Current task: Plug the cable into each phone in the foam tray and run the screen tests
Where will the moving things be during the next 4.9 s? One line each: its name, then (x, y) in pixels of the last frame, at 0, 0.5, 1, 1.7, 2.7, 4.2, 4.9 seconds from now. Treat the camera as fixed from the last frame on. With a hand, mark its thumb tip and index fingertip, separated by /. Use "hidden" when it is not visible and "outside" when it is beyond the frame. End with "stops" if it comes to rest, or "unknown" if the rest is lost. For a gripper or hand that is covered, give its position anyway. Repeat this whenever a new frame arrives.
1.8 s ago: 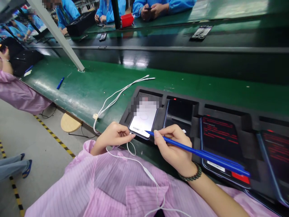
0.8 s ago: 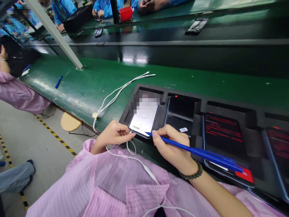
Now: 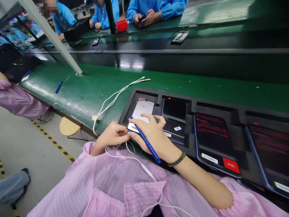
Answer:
blue stylus pen: (145, 140) (169, 155) (167, 152) (158, 149) (149, 141) (230, 124) (244, 126)
white earphone cable: (144, 168) (146, 172) (147, 175) (147, 176) (148, 178) outside outside
left hand: (132, 135)/(124, 141) (133, 135)/(126, 140) (132, 134)/(126, 140) (130, 134)/(125, 140) (130, 133)/(126, 143) (208, 170)/(193, 178) (211, 182)/(196, 168)
right hand: (133, 129)/(131, 123) (153, 136)/(145, 134) (148, 134)/(147, 132) (144, 135)/(145, 132) (141, 132)/(141, 127) (209, 116)/(209, 116) (218, 116)/(214, 119)

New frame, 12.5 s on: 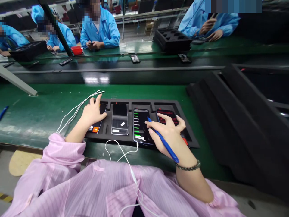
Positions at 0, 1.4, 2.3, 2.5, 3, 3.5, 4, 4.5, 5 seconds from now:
blue stylus pen: (163, 140) (217, 161) (201, 148) (181, 142) (167, 136) (189, 155) (188, 155) (190, 156) (192, 157)
white earphone cable: (133, 174) (133, 174) (155, 180) (156, 184) (159, 186) (153, 177) stops
left hand: (104, 113)/(99, 95) (106, 115)/(103, 94) (152, 156)/(146, 158) (149, 178)/(165, 182) (160, 190)/(164, 191) (153, 176)/(151, 178) stops
right hand: (151, 128)/(145, 128) (198, 142)/(193, 139) (179, 136)/(169, 133) (166, 137)/(153, 130) (157, 133)/(146, 128) (156, 141)/(159, 145) (158, 141)/(162, 149) (160, 142)/(164, 149) (161, 143)/(165, 151)

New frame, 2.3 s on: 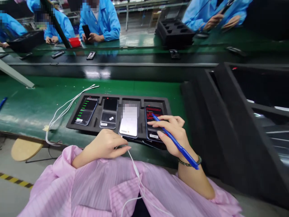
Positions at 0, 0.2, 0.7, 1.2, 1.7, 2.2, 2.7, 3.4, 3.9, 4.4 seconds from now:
blue stylus pen: (175, 141) (159, 135) (149, 130) (160, 147) (160, 147) (162, 148) (164, 149) (156, 138) (146, 132) (146, 132)
white earphone cable: (135, 168) (135, 171) (137, 172) (133, 165) (133, 165) (134, 165) (134, 165) (125, 160) (123, 158) (113, 160)
left hand: (130, 147)/(126, 148) (125, 165)/(138, 168) (130, 174)/(134, 175) (126, 163)/(125, 164) (127, 162)/(126, 163) (127, 162)/(127, 163) (127, 161)/(127, 162) (121, 166)/(121, 159) (122, 163)/(120, 159) (108, 161)/(107, 158)
right hand: (158, 130)/(150, 127) (147, 131)/(136, 125) (141, 127)/(132, 122) (136, 134)/(138, 137) (138, 134)/(141, 141) (140, 135)/(142, 141) (141, 135)/(143, 143) (139, 125)/(134, 124) (134, 122)/(129, 120) (135, 122)/(128, 121)

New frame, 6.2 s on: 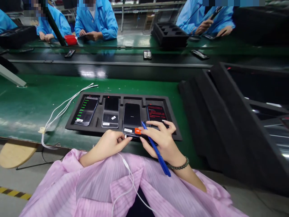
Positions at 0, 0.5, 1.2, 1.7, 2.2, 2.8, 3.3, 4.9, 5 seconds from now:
blue stylus pen: (156, 149) (149, 143) (146, 137) (188, 122) (175, 112) (172, 112) (174, 114) (191, 115) (191, 114)
white earphone cable: (126, 164) (128, 163) (129, 164) (130, 172) (133, 175) (132, 176) (134, 175) hidden hidden
left hand: (130, 138)/(122, 147) (128, 137)/(122, 145) (132, 148)/(128, 157) (155, 151)/(150, 159) (165, 143)/(157, 149) (160, 138)/(158, 145) (160, 147)/(155, 142) unknown
right hand: (141, 136)/(140, 134) (135, 134)/(137, 130) (133, 130)/(135, 123) (174, 108)/(165, 108) (164, 104)/(158, 106) (162, 104)/(157, 106) (164, 106)/(158, 108) (190, 102)/(176, 103) (189, 101)/(176, 102)

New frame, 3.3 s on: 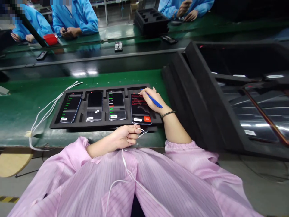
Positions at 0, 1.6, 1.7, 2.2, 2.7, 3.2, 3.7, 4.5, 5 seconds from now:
blue stylus pen: (153, 99) (167, 97) (168, 97) (166, 90) (165, 92) stops
white earphone cable: (124, 162) hidden hidden hidden (139, 139) (128, 156) (126, 150) stops
right hand: (142, 92)/(140, 96) (164, 85)/(155, 88) (164, 85)/(156, 88) (159, 79)/(153, 83) (156, 82)/(153, 85) stops

